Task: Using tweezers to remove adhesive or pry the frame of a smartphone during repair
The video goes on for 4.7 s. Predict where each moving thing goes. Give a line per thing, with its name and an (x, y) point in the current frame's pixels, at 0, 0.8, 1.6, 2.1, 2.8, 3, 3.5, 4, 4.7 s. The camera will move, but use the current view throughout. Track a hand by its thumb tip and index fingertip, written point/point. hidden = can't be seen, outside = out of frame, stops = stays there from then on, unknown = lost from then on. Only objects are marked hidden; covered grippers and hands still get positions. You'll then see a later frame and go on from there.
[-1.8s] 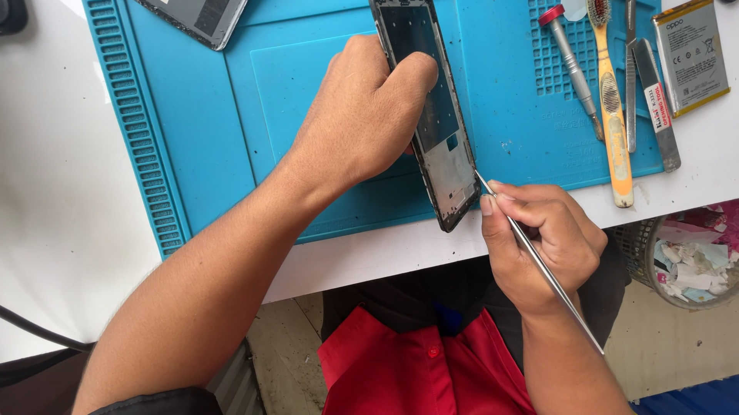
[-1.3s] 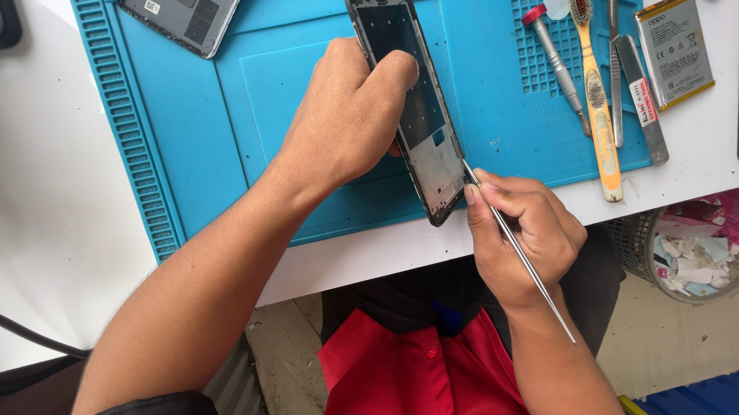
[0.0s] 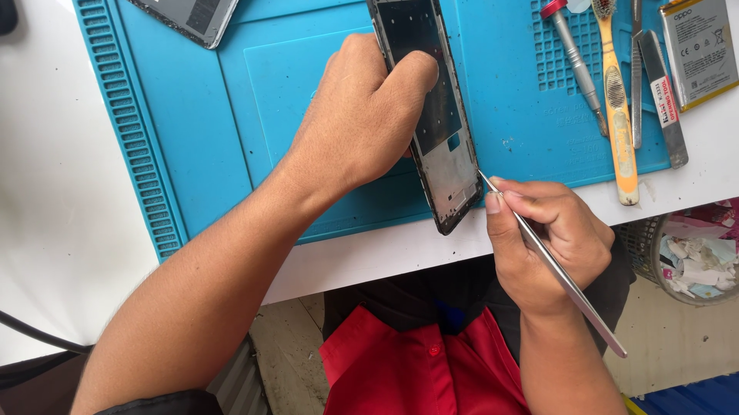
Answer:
black and silver phone frame: (432, 106) (431, 106) (439, 110) (454, 121) (452, 122) (450, 121) (444, 112) (431, 111) (428, 116)
metal tweezers: (552, 263) (577, 261) (621, 305) (590, 281) (542, 283) (564, 292) (619, 331) (628, 296) (593, 267)
left hand: (418, 74)/(376, 86) (422, 73)/(379, 86) (441, 68)/(395, 96) (455, 87)/(405, 108) (455, 89)/(421, 133) (449, 82)/(416, 122) (443, 71)/(402, 100) (430, 76)/(396, 113) (424, 81)/(378, 90)
right hand: (495, 192)/(509, 206) (518, 196)/(535, 199) (571, 239)/(572, 202) (510, 200)/(519, 201) (550, 193)/(552, 197) (562, 197)/(549, 207) (547, 282)/(529, 277) (561, 266)/(547, 227) (526, 221)/(553, 220)

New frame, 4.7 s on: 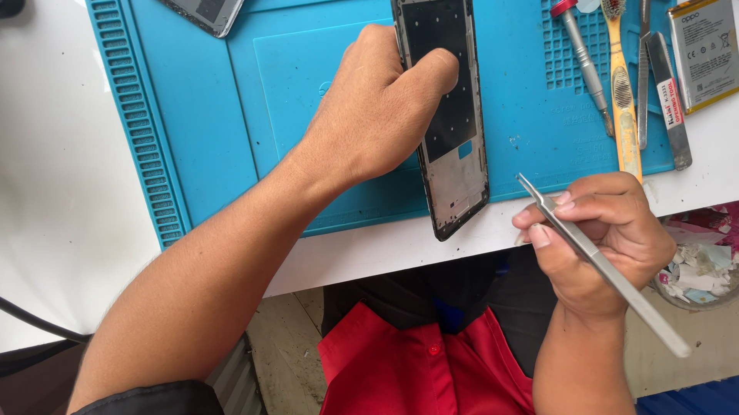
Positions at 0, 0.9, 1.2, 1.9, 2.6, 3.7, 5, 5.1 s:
metal tweezers: (602, 264) (556, 266) (550, 260) (560, 264) (545, 257) (538, 259) stops
left hand: (440, 73)/(395, 80) (435, 64)/(392, 89) (429, 65)/(391, 88) (425, 63)/(391, 92) (431, 64)/(399, 101) stops
right hand: (535, 218)/(562, 217) (510, 212)/(530, 215) (507, 207)/(524, 213) (514, 210)/(530, 220) (504, 204)/(514, 207) (498, 205)/(513, 206) stops

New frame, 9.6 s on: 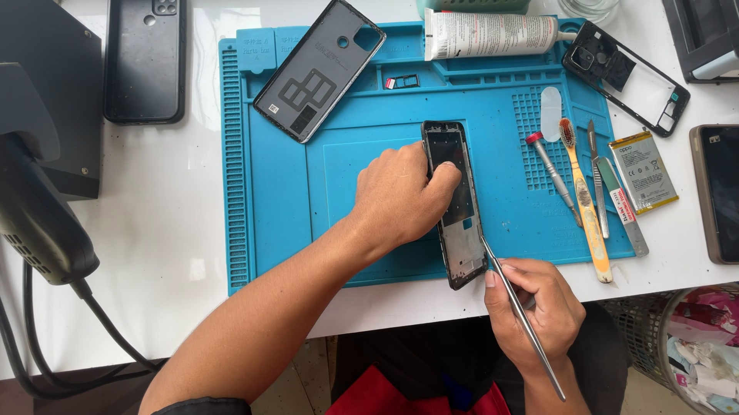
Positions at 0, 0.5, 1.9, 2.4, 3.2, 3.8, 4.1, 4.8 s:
metal tweezers: (522, 318) (523, 319) (522, 318) (521, 318) (522, 318) (557, 336) (552, 333) (546, 332)
right hand: (491, 274)/(506, 275) (493, 274)/(505, 275) (491, 274)/(507, 275) (492, 274)/(506, 275) (492, 275)/(507, 274) (512, 285)/(527, 294) (510, 285)/(524, 291) (507, 284)/(519, 291)

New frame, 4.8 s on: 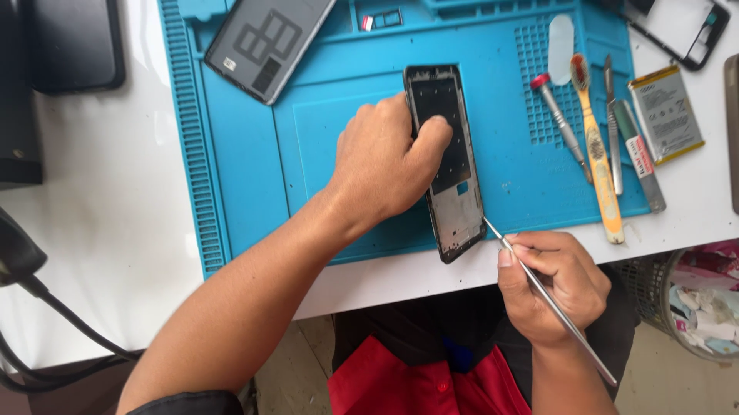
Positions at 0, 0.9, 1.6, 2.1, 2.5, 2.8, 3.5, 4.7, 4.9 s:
metal tweezers: (550, 301) (549, 302) (547, 300) (541, 297) (531, 287) (531, 281) (545, 300) (549, 305) (551, 306)
left hand: (431, 125)/(407, 146) (433, 126)/(410, 152) (435, 125)/(414, 152) (434, 127)/(408, 147) (429, 128)/(404, 142) (432, 126)/(402, 144) (424, 114)/(392, 139) stops
right hand: (506, 251)/(520, 258) (506, 248)/(516, 256) (505, 248)/(516, 254) (504, 245)/(516, 256) (497, 234)/(509, 247) (493, 227)/(507, 241) (506, 240)/(518, 258) (508, 249)/(526, 263) (510, 250)/(530, 263)

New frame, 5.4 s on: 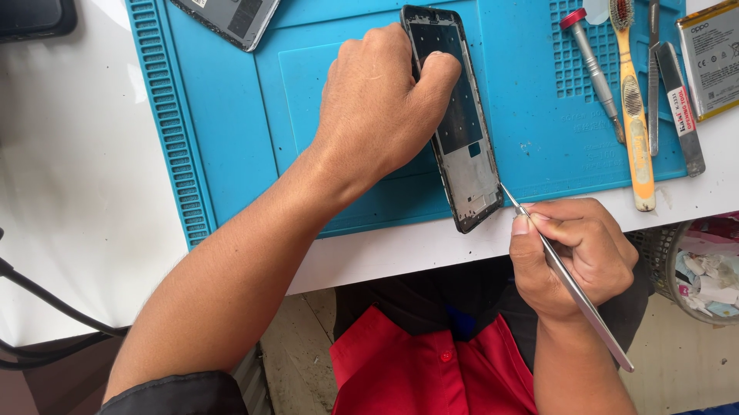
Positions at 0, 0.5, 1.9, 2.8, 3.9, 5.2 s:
metal tweezers: (566, 276) (563, 274) (571, 274) (561, 274) (575, 266) (547, 247)
right hand: (523, 215)/(540, 229) (523, 213)/(537, 227) (526, 212)/(539, 226) (517, 213)/(531, 229) (523, 206)/(537, 217) (502, 190)/(516, 199)

